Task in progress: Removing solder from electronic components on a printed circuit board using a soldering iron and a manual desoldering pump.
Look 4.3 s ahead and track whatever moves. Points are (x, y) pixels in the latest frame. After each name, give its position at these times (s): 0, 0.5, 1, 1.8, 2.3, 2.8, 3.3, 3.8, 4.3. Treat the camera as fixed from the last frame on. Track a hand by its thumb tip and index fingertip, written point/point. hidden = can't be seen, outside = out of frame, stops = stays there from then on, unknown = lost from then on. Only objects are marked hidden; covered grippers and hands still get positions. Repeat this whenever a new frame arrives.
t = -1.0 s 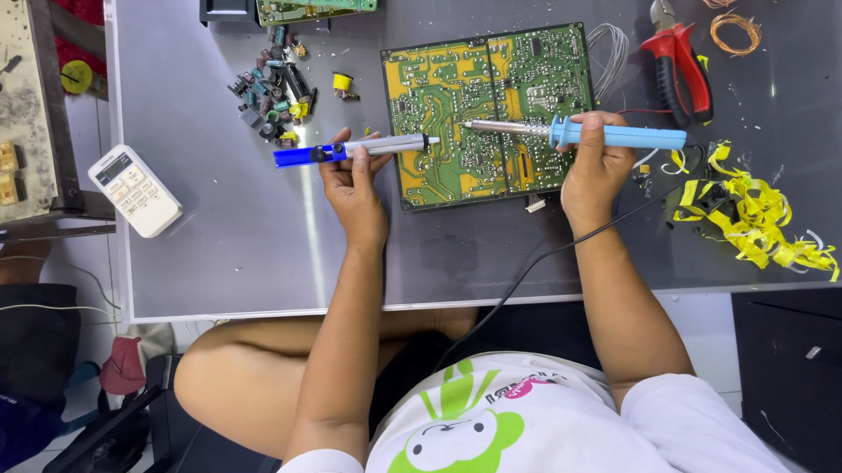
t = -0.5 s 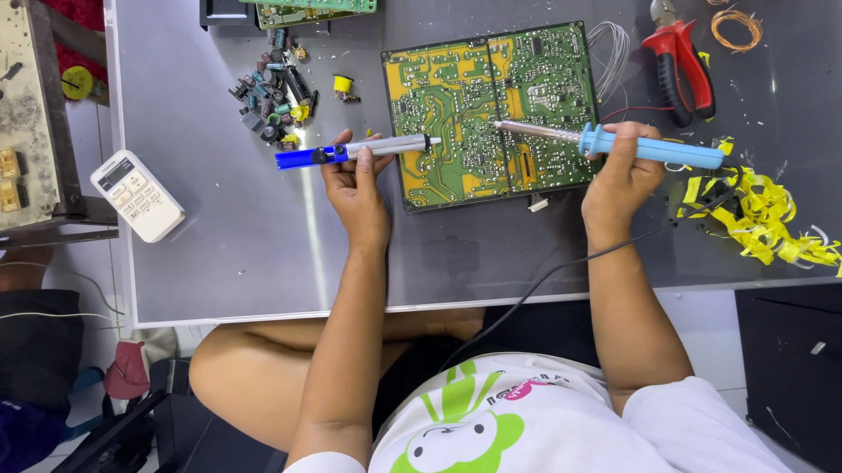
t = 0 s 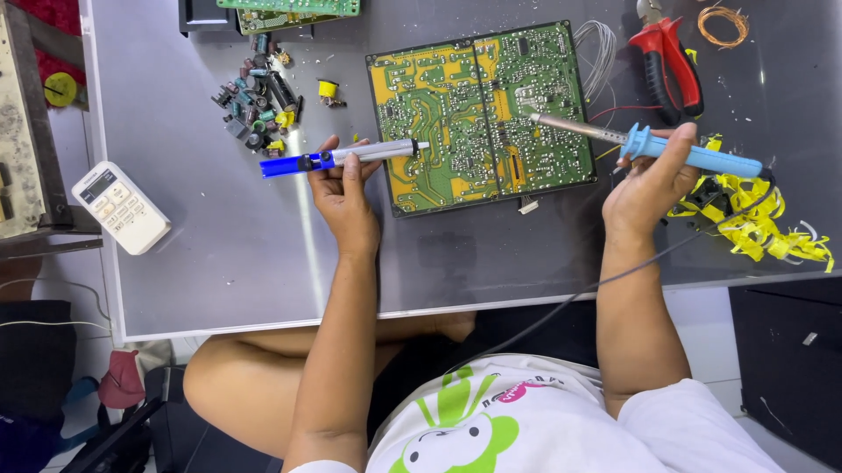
light blue soldering iron: (647, 145) (841, 15) (655, 76) (689, 84) (696, 86) (690, 84) (690, 86) (667, 87) (658, 88)
right hand: (690, 132)/(654, 143) outside/(827, 32) (698, 44)/(662, 75) (733, 57)/(694, 81) (740, 58)/(695, 85) (732, 57)/(685, 83) (735, 59)/(690, 86) (706, 61)/(667, 81) (695, 61)/(658, 81)

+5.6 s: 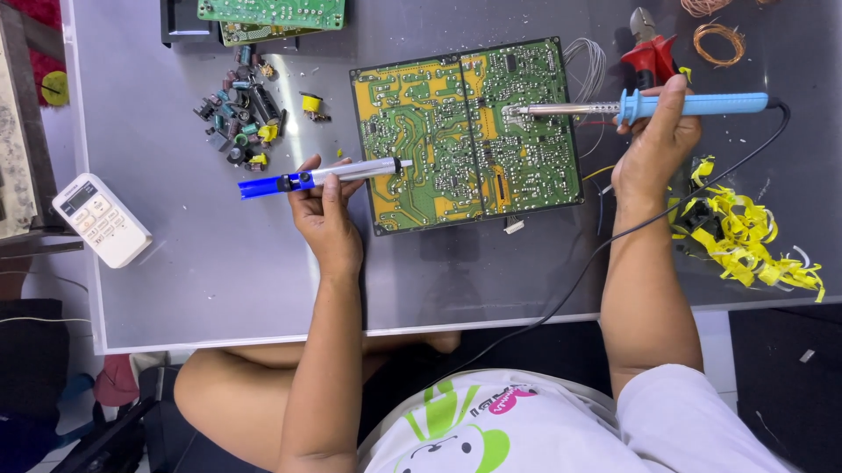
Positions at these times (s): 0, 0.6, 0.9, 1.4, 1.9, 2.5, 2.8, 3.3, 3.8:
light blue soldering iron: (643, 106) (644, 109) (656, 104) (638, 110) (631, 115) (645, 112) (621, 118) (603, 115) (597, 115)
right hand: (681, 83)/(645, 100) (683, 84)/(647, 100) (697, 82)/(659, 97) (676, 84)/(638, 102) (668, 83)/(629, 109) (685, 79)/(645, 106) (653, 85)/(616, 112) (628, 88)/(604, 109) (614, 91)/(608, 103)

